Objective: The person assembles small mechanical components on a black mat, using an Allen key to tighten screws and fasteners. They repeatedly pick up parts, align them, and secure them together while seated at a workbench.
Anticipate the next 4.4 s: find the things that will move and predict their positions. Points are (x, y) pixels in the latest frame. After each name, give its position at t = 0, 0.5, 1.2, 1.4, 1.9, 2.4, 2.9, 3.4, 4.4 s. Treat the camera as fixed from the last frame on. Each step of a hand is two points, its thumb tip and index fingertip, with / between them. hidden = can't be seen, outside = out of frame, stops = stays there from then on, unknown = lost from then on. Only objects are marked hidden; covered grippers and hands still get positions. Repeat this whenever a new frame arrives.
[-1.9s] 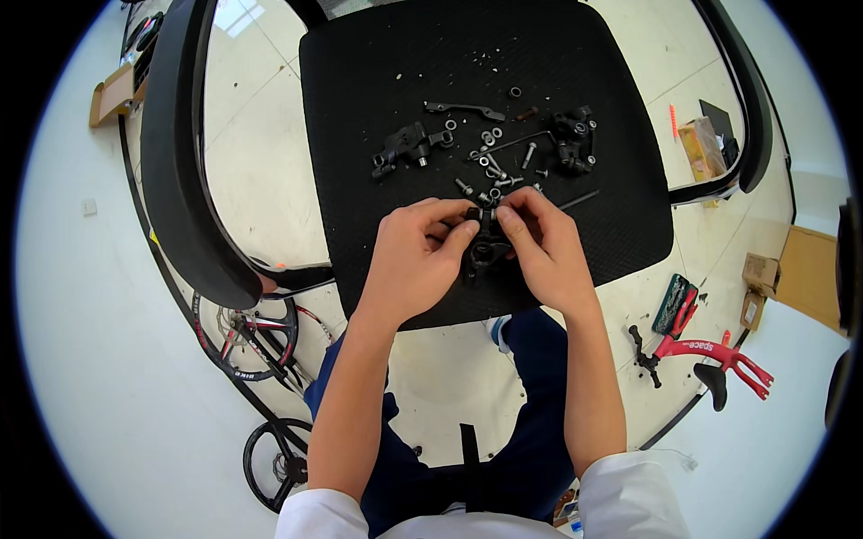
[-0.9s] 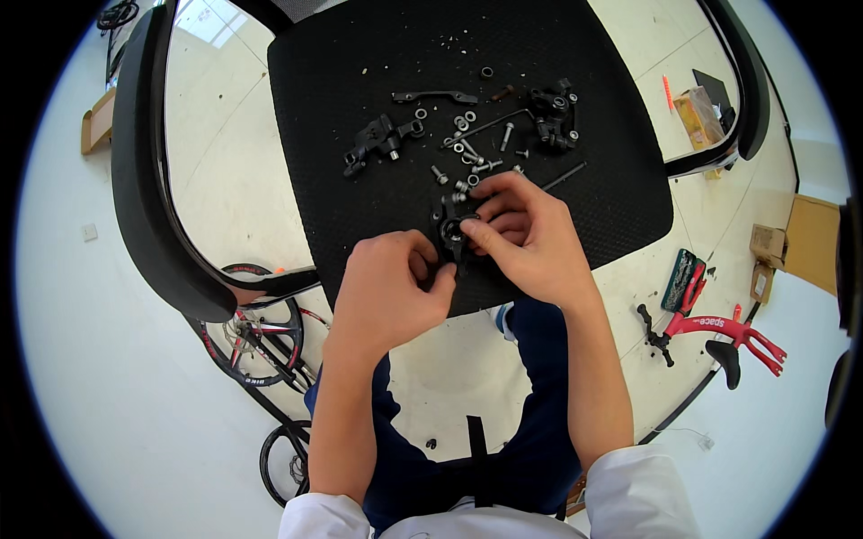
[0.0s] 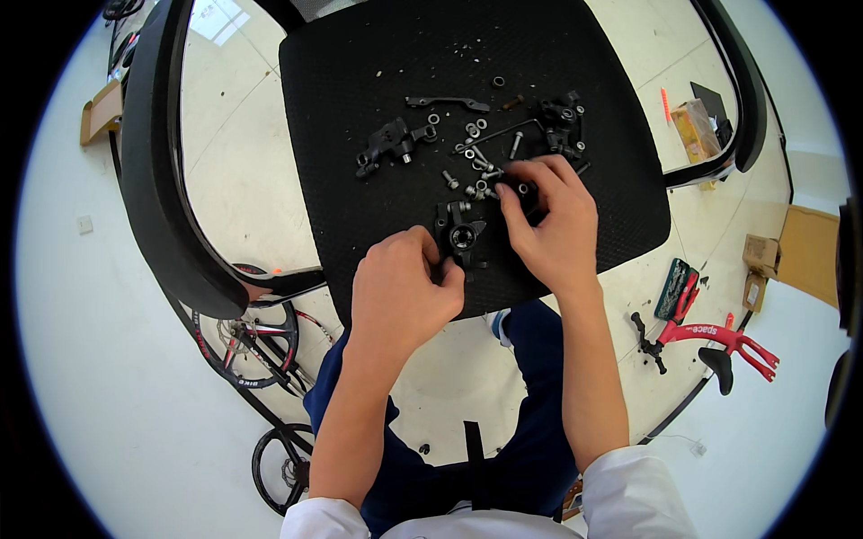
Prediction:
silver bolt: (522, 189) (508, 171) (493, 221) (463, 196) (440, 184) (455, 196) (464, 199) (476, 209) (439, 207)
small silver washer: (480, 185) (480, 185) (480, 185) (480, 185) (477, 187) (483, 185) (483, 195) (461, 209) hidden
left hand: (445, 267)/(430, 271) (434, 227)/(424, 237) (467, 216)/(475, 205) (437, 198)/(443, 184) (408, 190)/(414, 178) (436, 209)/(433, 189) (444, 211)/(444, 190) (447, 215)/(453, 200) (418, 205)/(419, 198)
right hand: (507, 191)/(513, 177) (510, 189)/(511, 175) (485, 229)/(479, 193) (511, 194)/(508, 164) (492, 194)/(490, 180) (488, 197)/(490, 181) (483, 211)/(483, 176) (462, 225)/(464, 201) (497, 165)/(500, 159)

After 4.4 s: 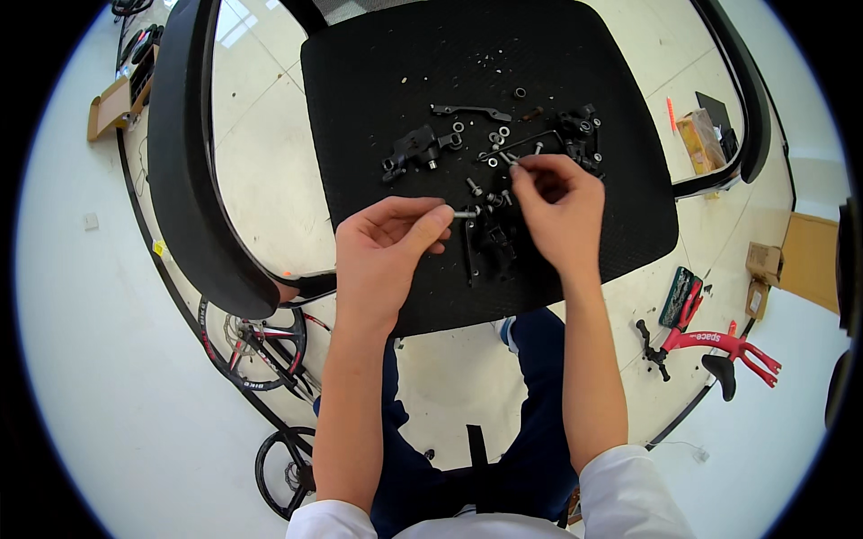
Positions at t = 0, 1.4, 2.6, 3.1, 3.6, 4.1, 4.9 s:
black brake caliper with bracket: (491, 247) (491, 247) (485, 243) (479, 245) (484, 241) (495, 229) (521, 224)
silver bolt: (464, 214) (486, 250) (498, 275) (493, 278) (492, 277) (501, 265) (530, 260)
small silver washer: (514, 167) (530, 248) hidden hidden hidden hidden hidden
left hand: (443, 212)/(443, 204) (484, 258)/(477, 243) (478, 293)/(469, 284) (463, 292)/(448, 286) (462, 290)/(451, 286) (478, 267)/(471, 263) (487, 247)/(477, 228)
right hand: (516, 174)/(519, 168) (516, 268)/(515, 241) (498, 283)/(502, 277) (497, 285)/(501, 276) (495, 286)/(500, 280) (508, 275)/(511, 265) (527, 267)/(527, 254)

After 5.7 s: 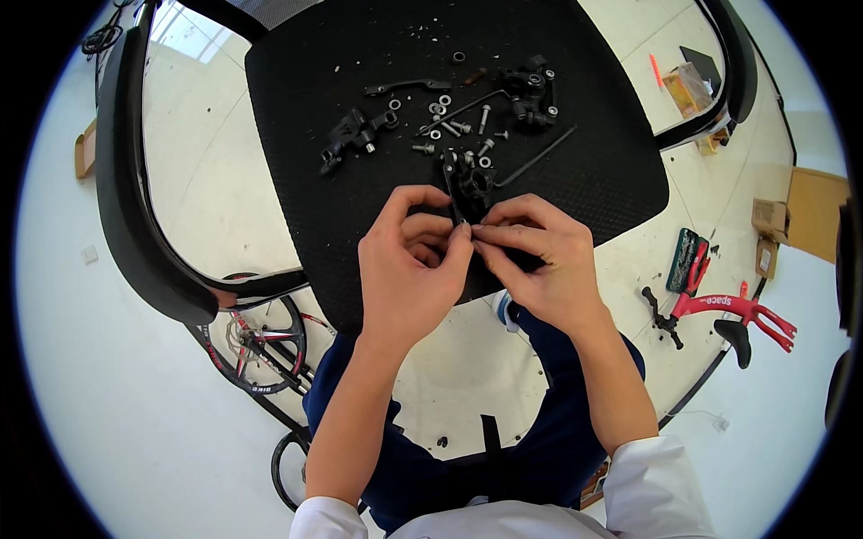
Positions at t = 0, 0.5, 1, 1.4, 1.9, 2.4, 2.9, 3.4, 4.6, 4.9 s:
black brake caliper with bracket: (469, 186) (475, 193) (470, 195) (452, 198) (432, 203) (424, 207) (423, 207) (433, 206) (444, 201) (444, 200)
silver bolt: hidden hidden (494, 231) (479, 236) (468, 240) (457, 245) (446, 249) (450, 248) (456, 244) (459, 242)
left hand: (463, 229)/(445, 207) (481, 234)/(460, 210) (471, 233)/(447, 205) (454, 237)/(440, 215) (420, 239)/(417, 211) (407, 242)/(405, 214) (412, 245)/(406, 212) (422, 244)/(416, 218) (431, 238)/(432, 236) (433, 236)/(434, 234)
right hand: (485, 244)/(479, 230) (507, 242)/(500, 223) (500, 240)/(497, 224) (486, 251)/(473, 223) (457, 259)/(442, 237) (446, 267)/(434, 248) (445, 268)/(436, 252) (464, 255)/(459, 242) (465, 238)/(473, 265) (470, 233)/(475, 267)

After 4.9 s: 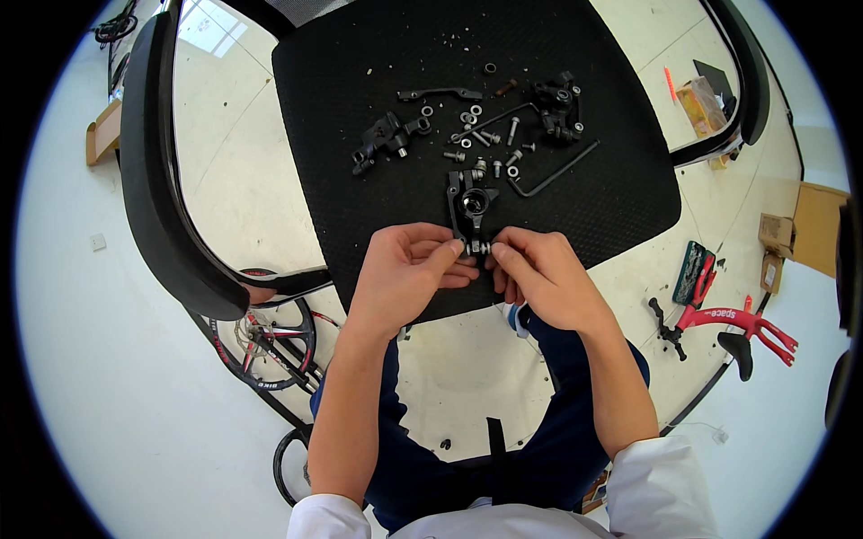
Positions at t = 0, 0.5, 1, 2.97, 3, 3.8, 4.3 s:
left hand: (459, 241)/(458, 239) (464, 240)/(463, 239) (464, 238)/(463, 235) (464, 235)/(467, 235) (465, 234)/(468, 236) (464, 234)/(475, 229) (468, 236)/(476, 234)
right hand: (496, 240)/(498, 272) (494, 237)/(502, 261) (496, 241)/(503, 251) (504, 243)/(506, 229) (504, 245)/(505, 228) (492, 234)/(496, 228) (501, 237)/(504, 230)

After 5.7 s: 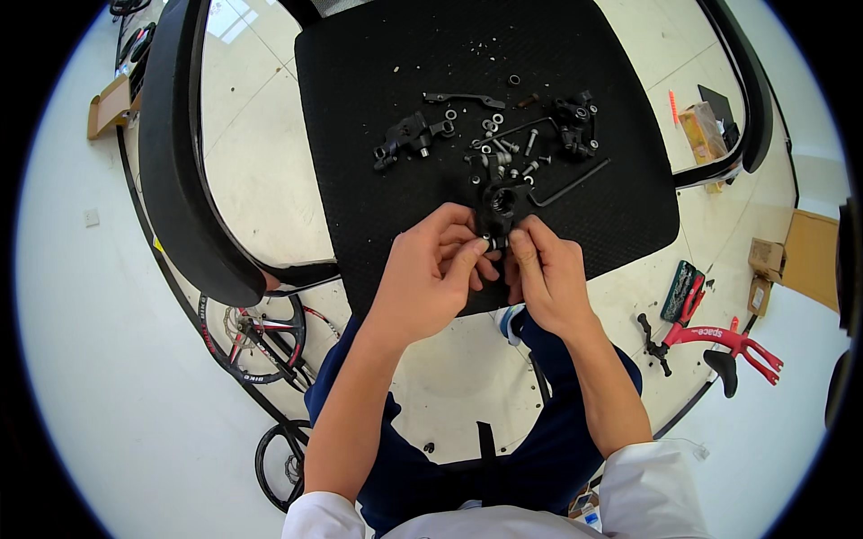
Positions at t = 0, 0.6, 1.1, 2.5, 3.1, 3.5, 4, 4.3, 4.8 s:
black brake caliper with bracket: (499, 205) (482, 199) (488, 209) (470, 248) (472, 252) (479, 216) (487, 227) (476, 222) (482, 232)
large black Allen key: (573, 185) (573, 185) (573, 185) (516, 209) (516, 211) (517, 202) (551, 277) (545, 275) (532, 198)
silver bolt: (503, 243) (500, 241) hidden (495, 204) (497, 208) (498, 198) (503, 212) (498, 209) (501, 229)
left hand: (478, 245)/(486, 233) (472, 240)/(480, 232) (469, 236)/(476, 222) (474, 217)/(483, 230) (479, 216)/(488, 229) (497, 226)/(481, 204) (496, 243)/(476, 204) (487, 239)/(476, 213) (487, 250)/(483, 229)
right hand: (511, 232)/(508, 249) (507, 249)/(505, 237) (503, 238)/(499, 241) (527, 213)/(533, 213) (526, 215)/(535, 218) (530, 203)/(533, 218) (537, 213)/(526, 236) (531, 216)/(524, 238) (512, 231)/(510, 267)

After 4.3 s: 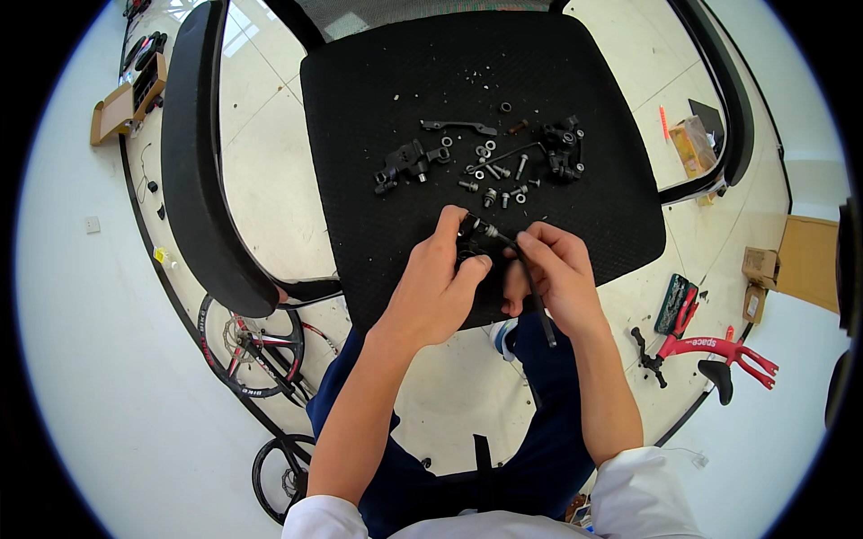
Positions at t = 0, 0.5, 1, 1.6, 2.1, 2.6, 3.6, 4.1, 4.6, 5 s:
black brake caliper with bracket: (471, 243) (476, 251) (449, 234) (420, 235) (424, 240) (427, 243) (434, 242) (411, 236) (410, 219) (425, 221)
large black Allen key: (535, 291) (522, 220) (507, 184) (507, 187) (468, 196) (452, 198) (481, 238) (465, 250) (497, 297) (505, 321)
silver bolt: (491, 230) (494, 249) (466, 213) (417, 191) (421, 194) (424, 199) (446, 209) (399, 189) (410, 180) (429, 186)
left hand: (481, 258)/(470, 234) (480, 268)/(477, 249) (453, 240)/(456, 230) (407, 210)/(426, 190) (412, 209)/(427, 194) (431, 222)/(432, 197) (465, 294)/(456, 210) (401, 192)/(417, 195) (428, 202)/(405, 173) (447, 203)/(436, 183)
right hand: (522, 236)/(515, 256) (504, 250)/(502, 284) (484, 212)/(507, 210) (504, 232)/(500, 227) (475, 240)/(473, 238) (468, 243)/(466, 242) (485, 268)/(478, 221) (468, 257)/(469, 234) (474, 246)/(460, 283) (480, 254)/(483, 308)

